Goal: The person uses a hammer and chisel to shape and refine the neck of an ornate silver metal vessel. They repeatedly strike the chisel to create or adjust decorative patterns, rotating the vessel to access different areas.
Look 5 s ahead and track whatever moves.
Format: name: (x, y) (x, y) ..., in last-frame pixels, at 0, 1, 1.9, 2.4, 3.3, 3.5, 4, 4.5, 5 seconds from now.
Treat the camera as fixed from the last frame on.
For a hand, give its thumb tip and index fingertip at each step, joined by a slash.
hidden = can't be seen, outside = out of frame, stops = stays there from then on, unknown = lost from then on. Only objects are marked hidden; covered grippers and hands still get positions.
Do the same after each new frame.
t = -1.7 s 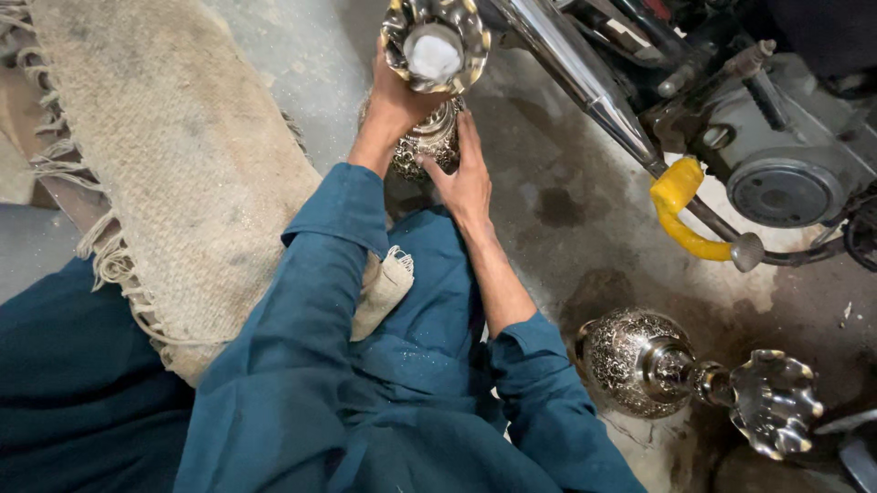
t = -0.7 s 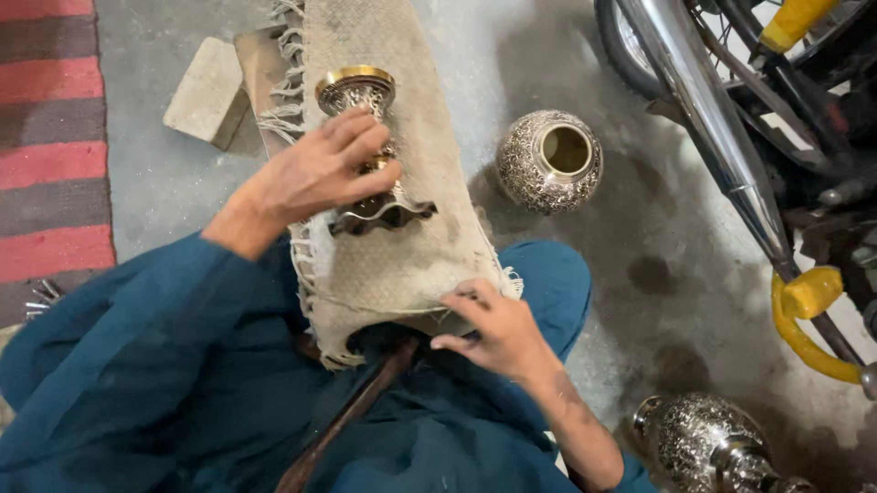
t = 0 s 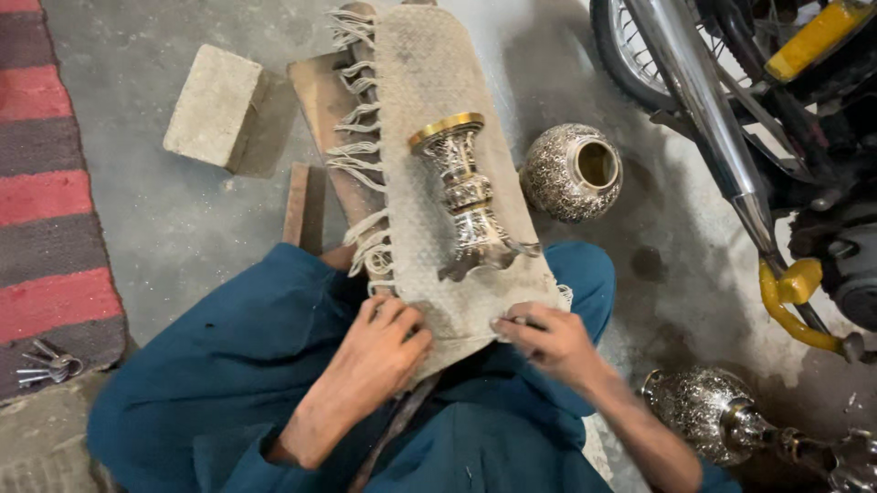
dark wooden mallet: (395, 429) (395, 429) (395, 429) (395, 429) (395, 429) (395, 429) (395, 429) (376, 374) (303, 423)
small metal chisel: hidden hidden hidden hidden (565, 267) (559, 250) (471, 198) (473, 194) (472, 204)
thin white cord: (463, 338) (502, 237) (487, 249) (495, 268) (462, 282) stops
left hand: (425, 352)/(427, 337) (484, 304)/(525, 266) (468, 305)/(466, 277) (462, 304)/(464, 275) (316, 223)/(297, 198) (313, 215)/(302, 206) (301, 222)/(294, 226) (413, 399)/(391, 384) (291, 477)/(270, 432)
right hand: (521, 339)/(499, 328) (478, 164)/(466, 147) (453, 169)/(434, 152) (449, 207)/(431, 192) (543, 263)/(534, 250) (544, 255)/(542, 244) (473, 215)/(467, 185) (475, 210)/(468, 181) (473, 222)/(463, 195)

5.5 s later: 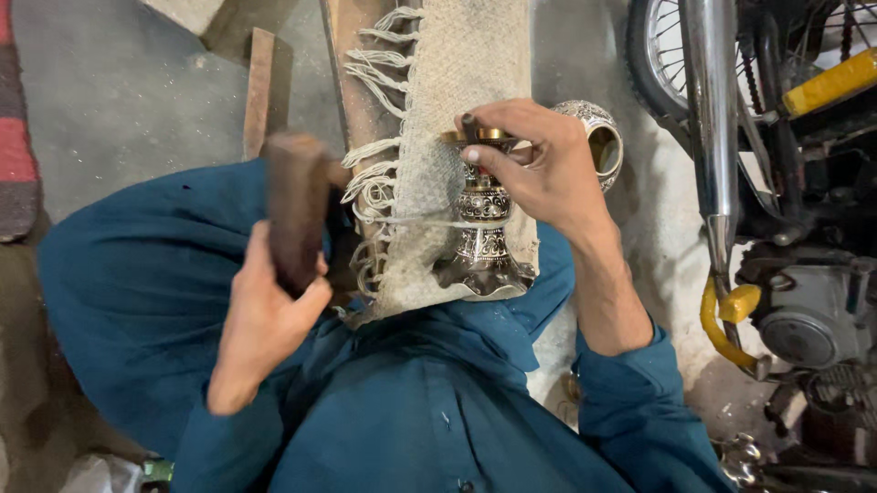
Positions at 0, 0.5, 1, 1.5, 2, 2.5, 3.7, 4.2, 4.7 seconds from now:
dark wooden mallet: (295, 226) (342, 176) (350, 145) (359, 140) (371, 127) (370, 118) (376, 144) (383, 113) (404, 132)
left hand: (321, 273)/(300, 237) (338, 231)/(325, 168) (342, 197)/(351, 90) (344, 187)/(354, 86) (341, 190)/(348, 84) (347, 185)/(343, 72) (345, 187)/(371, 83) (348, 184)/(345, 69) (354, 177)/(389, 73)

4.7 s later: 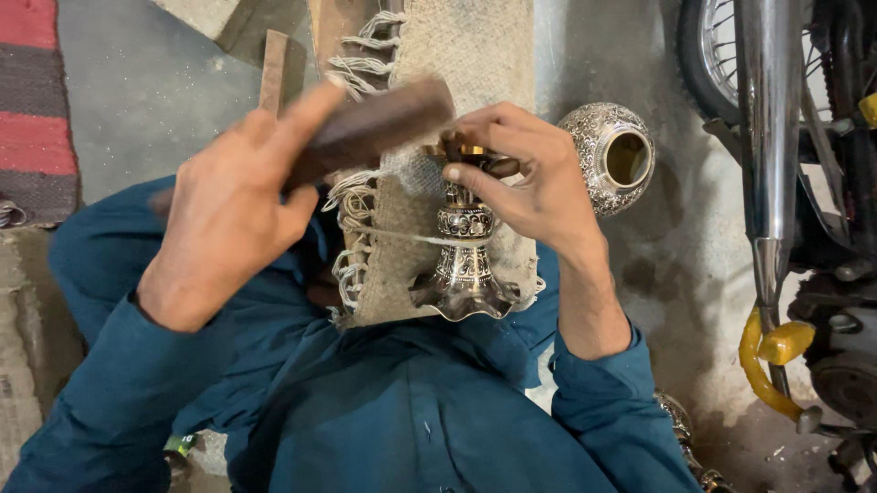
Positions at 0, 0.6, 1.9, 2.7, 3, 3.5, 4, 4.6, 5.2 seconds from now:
dark wooden mallet: (329, 144) (340, 138) (366, 137) (384, 117) (373, 137) (384, 111) (415, 102) (425, 122) (428, 128)
small metal chisel: (451, 151) (453, 154) (461, 150) (463, 151) (465, 149) (467, 151) (471, 149) (472, 154) (468, 159)
left hand: (313, 185)/(330, 77) (315, 182)/(336, 75) (318, 180)/(347, 74) (320, 179)/(366, 75) (320, 181)/(362, 75) (321, 170)/(340, 51) (334, 172)/(351, 43) (343, 170)/(395, 56) (338, 171)/(405, 64)
right hand: (450, 172)/(449, 137) (451, 175)/(448, 140) (457, 175)/(459, 141) (457, 174)/(459, 139) (459, 174)/(462, 136) (462, 177)/(466, 138) stops

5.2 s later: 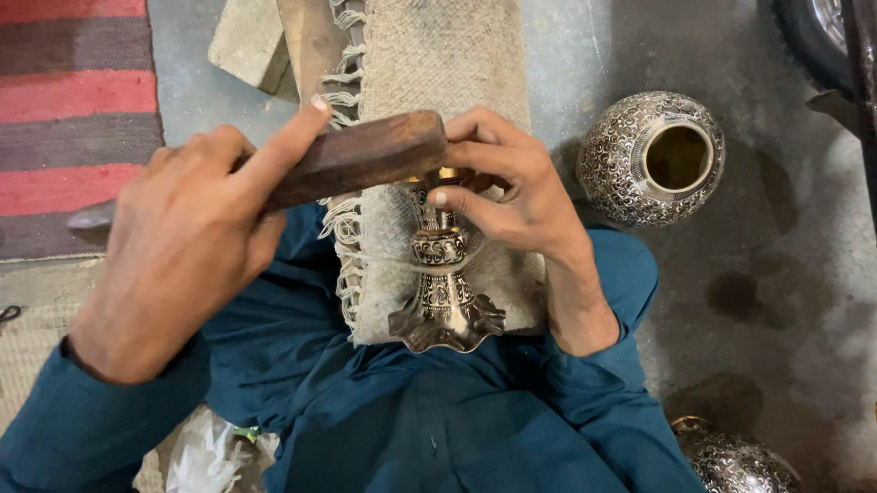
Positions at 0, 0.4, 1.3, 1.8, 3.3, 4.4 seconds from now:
dark wooden mallet: (290, 171) (322, 139) (310, 103) (343, 132) (322, 363) (322, 363)
small metal chisel: (433, 179) (437, 179) (438, 172) (439, 180) (505, 381) (467, 348)
flat wooden stick: hidden hidden hidden hidden (263, 69) (488, 185)
left hand: (279, 209)/(308, 99) (289, 209)/(295, 84) (268, 196)/(249, 53) (287, 194)/(314, 73) (266, 112)/(242, 91) (457, 159)/(452, 145)
right hand: (433, 201)/(429, 164) (434, 204)/(429, 164) (439, 195)/(432, 159) (437, 206)/(430, 168) (516, 329)/(472, 343) (473, 300)/(462, 315)

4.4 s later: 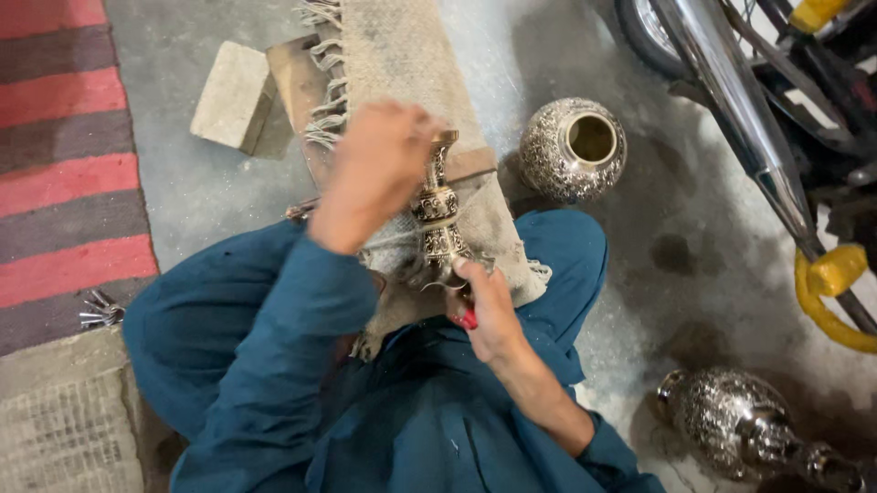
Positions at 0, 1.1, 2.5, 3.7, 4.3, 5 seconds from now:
dark wooden mallet: (349, 336) (349, 336) (315, 266) (346, 257) (333, 220) (321, 202)
small metal chisel: (467, 308) hidden (406, 146) (416, 153) stops
left hand: (433, 126)/(427, 119) (427, 132)/(431, 129) (368, 278)/(332, 260) (391, 282)/(356, 248) (335, 280)/(303, 215) (318, 254)/(284, 174)
right hand: (463, 264)/(456, 281) (459, 150)/(444, 148) (404, 162)/(392, 134) (418, 166)/(401, 146) stops

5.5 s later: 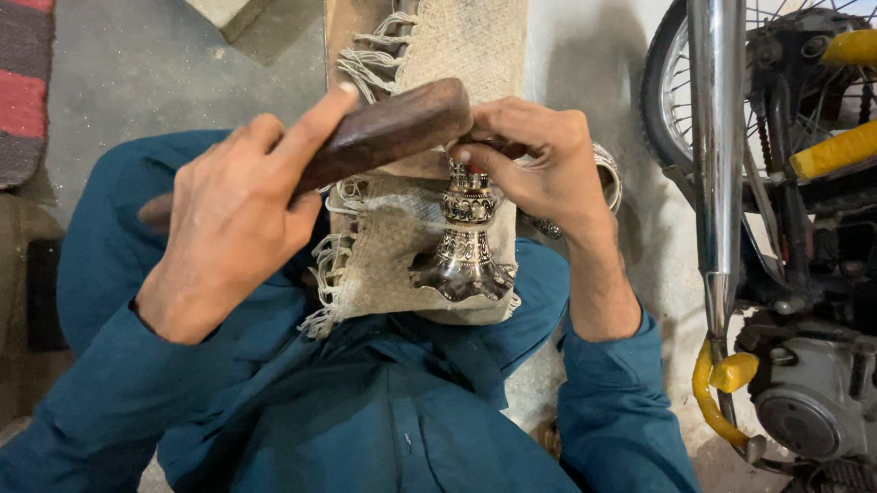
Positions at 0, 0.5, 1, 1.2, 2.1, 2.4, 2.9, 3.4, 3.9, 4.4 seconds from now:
dark wooden mallet: (336, 148) (334, 140) (333, 141) (332, 141) (350, 145) (366, 100) (355, 141) (357, 127) stops
left hand: (306, 186)/(338, 88) (311, 175)/(347, 78) (310, 175)/(352, 83) (302, 176)/(346, 83) (318, 174)/(360, 72) (331, 158)/(362, 53) (311, 177)/(382, 83) (327, 170)/(374, 55) (314, 157)/(392, 67) (309, 166)/(386, 71)

